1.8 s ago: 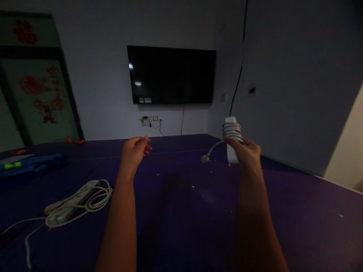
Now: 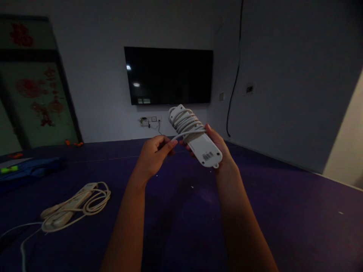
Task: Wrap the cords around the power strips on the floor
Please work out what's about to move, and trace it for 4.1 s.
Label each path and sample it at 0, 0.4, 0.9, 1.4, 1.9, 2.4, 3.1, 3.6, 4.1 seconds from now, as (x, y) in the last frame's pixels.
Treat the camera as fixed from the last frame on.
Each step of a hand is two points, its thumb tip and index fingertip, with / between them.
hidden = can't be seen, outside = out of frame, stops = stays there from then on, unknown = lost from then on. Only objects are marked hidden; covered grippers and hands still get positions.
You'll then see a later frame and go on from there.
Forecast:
white power strip with blue sockets and cord: (195, 136) (195, 138) (201, 132) (198, 131) (198, 127) (186, 129) (178, 122) (171, 130) (167, 135)
left hand: (177, 141)/(174, 151) (175, 138)/(171, 148) (178, 138)/(176, 146) (169, 138)/(169, 149) (176, 150)/(171, 140) (194, 154)/(185, 138) (184, 151)/(169, 127) (183, 152)/(175, 138) (178, 150)/(175, 142)
right hand: (204, 124)/(183, 135) (203, 126)/(185, 135) (211, 141)/(189, 132) (202, 143)/(193, 132) (199, 137)/(192, 126) (191, 129)/(182, 130) (195, 124)/(187, 116) (180, 143)/(181, 129) (177, 144)/(176, 130)

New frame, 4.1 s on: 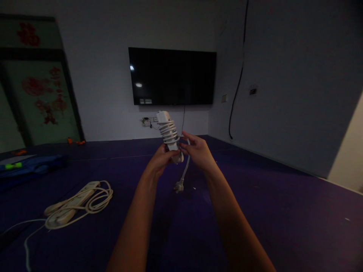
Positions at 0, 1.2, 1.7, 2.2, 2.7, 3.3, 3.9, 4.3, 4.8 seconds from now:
white power strip with blue sockets and cord: (170, 136) (173, 141) (178, 142) (171, 146) (166, 143) (170, 144) (169, 145) (169, 145) (173, 147)
left hand: (181, 152)/(178, 143) (180, 143)/(183, 147) (172, 135)/(183, 142) (176, 140)/(179, 147) (168, 146)/(175, 138) (172, 148)/(179, 142) (170, 144)/(178, 139) stops
right hand: (181, 145)/(180, 131) (187, 143)/(186, 137) (193, 135)/(193, 135) (194, 134)/(193, 134) (200, 132)/(199, 134) (186, 140)/(186, 136) (187, 139)/(184, 138) (186, 139)/(183, 138) (191, 134)/(189, 133)

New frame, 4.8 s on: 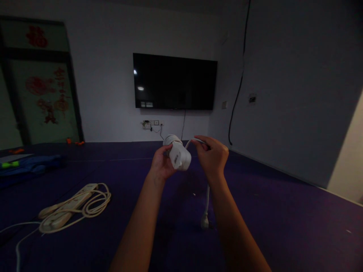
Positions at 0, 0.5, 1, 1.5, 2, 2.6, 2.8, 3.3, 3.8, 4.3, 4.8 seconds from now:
white power strip with blue sockets and cord: (176, 151) (171, 158) (176, 159) (191, 166) (185, 165) (147, 153) (150, 153) (161, 156) (159, 156) (158, 156) (166, 159)
left hand: (172, 146)/(178, 145) (167, 140)/(180, 148) (176, 145)/(186, 152) (192, 152)/(199, 159) (188, 152)/(192, 158) (148, 143)/(152, 143) (152, 142)/(157, 141) (170, 147)/(170, 144) (169, 148)/(168, 144) (168, 147)/(168, 145) (173, 148)/(175, 149)
right hand: (194, 139)/(193, 138) (204, 135)/(204, 134) (222, 132)/(225, 131) (236, 139)/(239, 140) (229, 142)/(230, 144) (198, 161)/(194, 160) (200, 163)/(197, 163) (215, 163)/(215, 166) (204, 158)/(200, 157) (195, 182)/(193, 182) (202, 178)/(199, 178)

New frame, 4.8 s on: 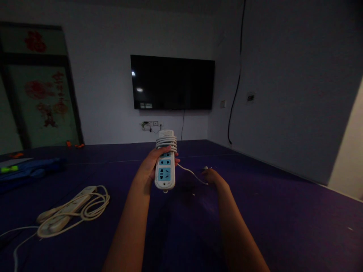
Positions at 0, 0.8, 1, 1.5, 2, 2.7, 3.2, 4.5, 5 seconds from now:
white power strip with blue sockets and cord: (166, 159) (172, 160) (172, 161) (175, 158) (176, 155) (169, 153) (168, 153) (177, 153) (177, 150)
left hand: (171, 149)/(174, 150) (174, 147)/(180, 149) (174, 147)/(179, 150) (179, 151)/(179, 147) (186, 165)/(178, 143) (176, 158)/(173, 147) (169, 157)/(176, 147) (178, 164)/(183, 154) (182, 154)/(181, 148)
right hand: (203, 178)/(199, 178) (181, 150)/(174, 148) (182, 153)/(175, 150) (181, 153)/(180, 143) (177, 150)/(182, 141) (182, 148)/(183, 144) (189, 147)/(187, 147) (180, 156)/(181, 145) (180, 150)/(183, 139)

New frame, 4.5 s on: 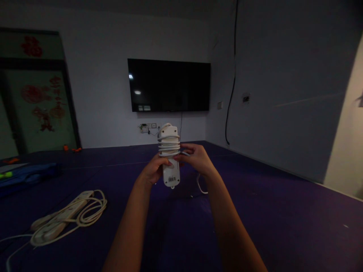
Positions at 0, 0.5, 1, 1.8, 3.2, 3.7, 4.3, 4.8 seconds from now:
white power strip with blue sockets and cord: (170, 155) (171, 151) (170, 146) (169, 154) (164, 157) (167, 160) (174, 151) (173, 152)
left hand: (172, 165)/(176, 156) (175, 156)/(175, 150) (188, 164)/(163, 141) (182, 155)/(175, 148) (159, 144)/(175, 149) (166, 146)/(179, 156) (178, 168)/(163, 139) unknown
right hand: (174, 157)/(174, 146) (173, 152)/(177, 140) (173, 150)/(179, 137) (175, 148)/(174, 138) (174, 144)/(167, 148) (170, 155)/(170, 149) (176, 147)/(185, 138) (172, 148)/(182, 138)

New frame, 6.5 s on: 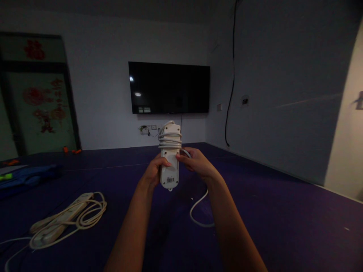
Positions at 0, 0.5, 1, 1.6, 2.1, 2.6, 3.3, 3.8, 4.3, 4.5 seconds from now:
white power strip with blue sockets and cord: (170, 155) (175, 146) (170, 145) (161, 151) (159, 151) (173, 154) (175, 156) (179, 147) (173, 145) (169, 148)
left hand: (170, 165)/(175, 153) (181, 162)/(171, 142) (185, 158)/(165, 140) (174, 151)/(166, 148) (163, 151)/(168, 149) (178, 158)/(179, 150) (179, 156)/(179, 153) (190, 165)/(168, 139) (184, 160)/(164, 140) (178, 158)/(169, 143)
right hand: (175, 156)/(175, 158) (178, 149)/(178, 148) (170, 152)/(172, 149) (179, 144)/(173, 146) (192, 147)/(187, 145) (183, 149)/(176, 152) (181, 147)/(179, 155) (182, 145)/(186, 143) (177, 145)/(183, 143) (189, 138)/(189, 145)

